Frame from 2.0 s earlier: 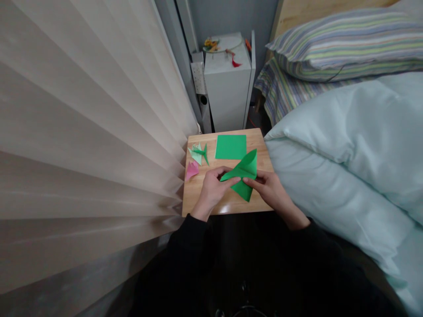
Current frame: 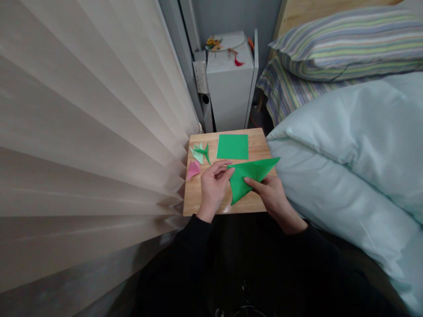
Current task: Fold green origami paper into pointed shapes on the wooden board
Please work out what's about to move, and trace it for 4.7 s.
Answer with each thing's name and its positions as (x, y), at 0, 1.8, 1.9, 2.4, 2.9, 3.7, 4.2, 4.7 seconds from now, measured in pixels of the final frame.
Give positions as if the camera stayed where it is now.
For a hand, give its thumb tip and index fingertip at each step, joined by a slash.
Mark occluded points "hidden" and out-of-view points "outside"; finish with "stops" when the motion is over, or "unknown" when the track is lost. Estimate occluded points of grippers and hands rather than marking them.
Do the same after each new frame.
green origami paper: (249, 175) (257, 174) (257, 174) (257, 174) (253, 177) stops
left hand: (235, 168)/(233, 164) (240, 173)/(236, 172) (240, 173)/(236, 172) (240, 174)/(240, 168) (239, 174)/(240, 170) (239, 170)/(236, 166) stops

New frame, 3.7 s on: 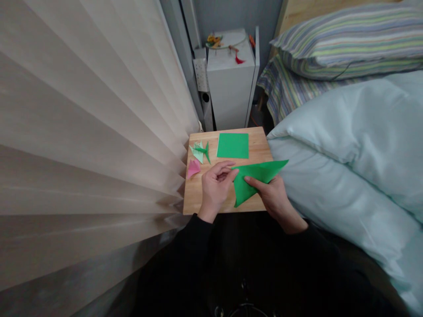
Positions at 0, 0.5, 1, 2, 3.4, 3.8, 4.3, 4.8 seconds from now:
green origami paper: (253, 177) (250, 180) (252, 179) (261, 174) (259, 175) (255, 179) (248, 188) (244, 204)
left hand: (240, 169)/(237, 165) (238, 167)/(234, 164) (238, 169)/(236, 166) (242, 175)/(242, 168) (244, 177)/(243, 168) (241, 178)/(242, 169) (246, 176)/(245, 170) (250, 180)/(245, 183)
right hand: (244, 178)/(248, 169) (241, 178)/(246, 170) (243, 177)/(249, 172) (247, 177)/(250, 169) (245, 178)/(249, 171) (259, 167)/(262, 170) (246, 176)/(252, 181) (240, 187)/(246, 191)

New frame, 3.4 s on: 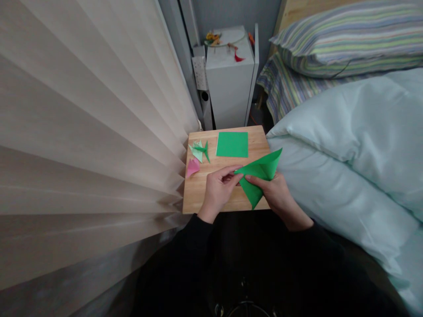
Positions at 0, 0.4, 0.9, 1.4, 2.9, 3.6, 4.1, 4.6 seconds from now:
green origami paper: (258, 173) (254, 178) (247, 187) (243, 203) (244, 209) (250, 208) (250, 207) (251, 205)
left hand: (243, 175)/(242, 167) (240, 177)/(241, 168) (245, 175)/(244, 169) (249, 179)/(244, 182) (243, 173)/(238, 174) (247, 175)/(243, 175) stops
right hand: (245, 176)/(248, 170) (258, 165)/(261, 169) (245, 175)/(251, 180) (239, 186)/(245, 189) (237, 194)/(242, 197) (238, 183)/(242, 186) (237, 182)/(243, 186) (238, 185)/(243, 183)

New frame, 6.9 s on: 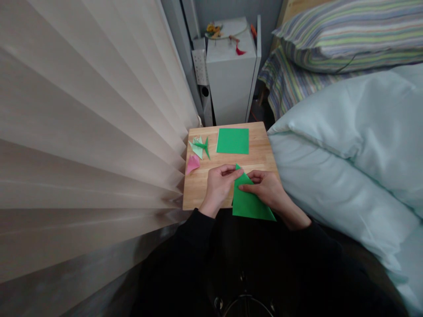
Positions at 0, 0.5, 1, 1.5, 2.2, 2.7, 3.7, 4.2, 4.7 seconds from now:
green origami paper: (248, 200) (248, 201) (248, 200) (246, 196) (248, 203) (253, 190) (248, 174) stops
left hand: (245, 171)/(241, 169) (244, 172)/(241, 170) (241, 167)/(239, 170) (244, 169)/(242, 173) (242, 168)/(238, 170) (252, 177)/(248, 174) (241, 167)/(237, 162) (238, 166)/(237, 159) (235, 166)/(234, 158)
right hand: (237, 187)/(242, 183) (237, 188)/(243, 184) (237, 189)/(241, 184) (236, 186)/(243, 181) (238, 180)/(240, 183) (249, 167)/(251, 172) (254, 166)/(257, 164) (253, 166)/(256, 163) (244, 173)/(247, 172)

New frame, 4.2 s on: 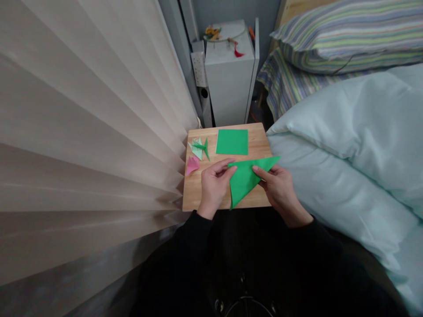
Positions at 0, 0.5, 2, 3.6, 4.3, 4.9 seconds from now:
green origami paper: (247, 176) (244, 175) (248, 175) hidden (235, 170) (237, 177)
left hand: (237, 167)/(236, 160) (234, 167)/(233, 159) (236, 168)/(236, 164) (214, 159)/(213, 160) (236, 166)/(232, 166) (241, 169)/(236, 164)
right hand: (252, 167)/(255, 164) (243, 174)/(246, 173) (251, 167)/(251, 166) unknown

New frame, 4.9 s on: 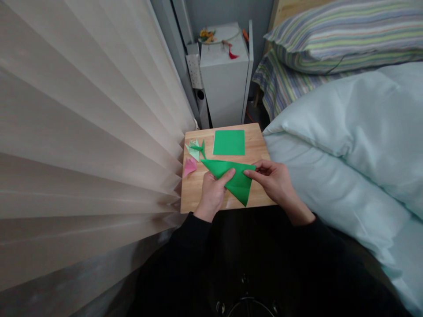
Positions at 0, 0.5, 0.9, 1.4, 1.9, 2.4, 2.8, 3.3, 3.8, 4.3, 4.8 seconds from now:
green origami paper: (233, 177) (236, 180) (233, 180) (232, 181) (233, 181) (234, 180) (236, 180) (237, 176) (238, 213) (241, 202) (243, 197)
left hand: (237, 169)/(232, 165) (236, 170)/(230, 165) (236, 169)/(231, 164) (234, 167)/(227, 165) (231, 166)/(225, 164) (218, 159)/(215, 162) (207, 156)/(204, 158) (218, 160)/(216, 163) (244, 181)/(242, 182) (243, 175)/(242, 178) (235, 169)/(234, 169)
right hand: (243, 171)/(249, 174) (246, 166)/(250, 174) (243, 168)/(246, 177) (238, 173)/(245, 180) (238, 175)/(246, 183) (241, 174)/(252, 183) (242, 174)/(256, 184) (244, 174)/(252, 182) (239, 179)/(241, 179) (239, 178)/(242, 176) (239, 182)/(239, 181)

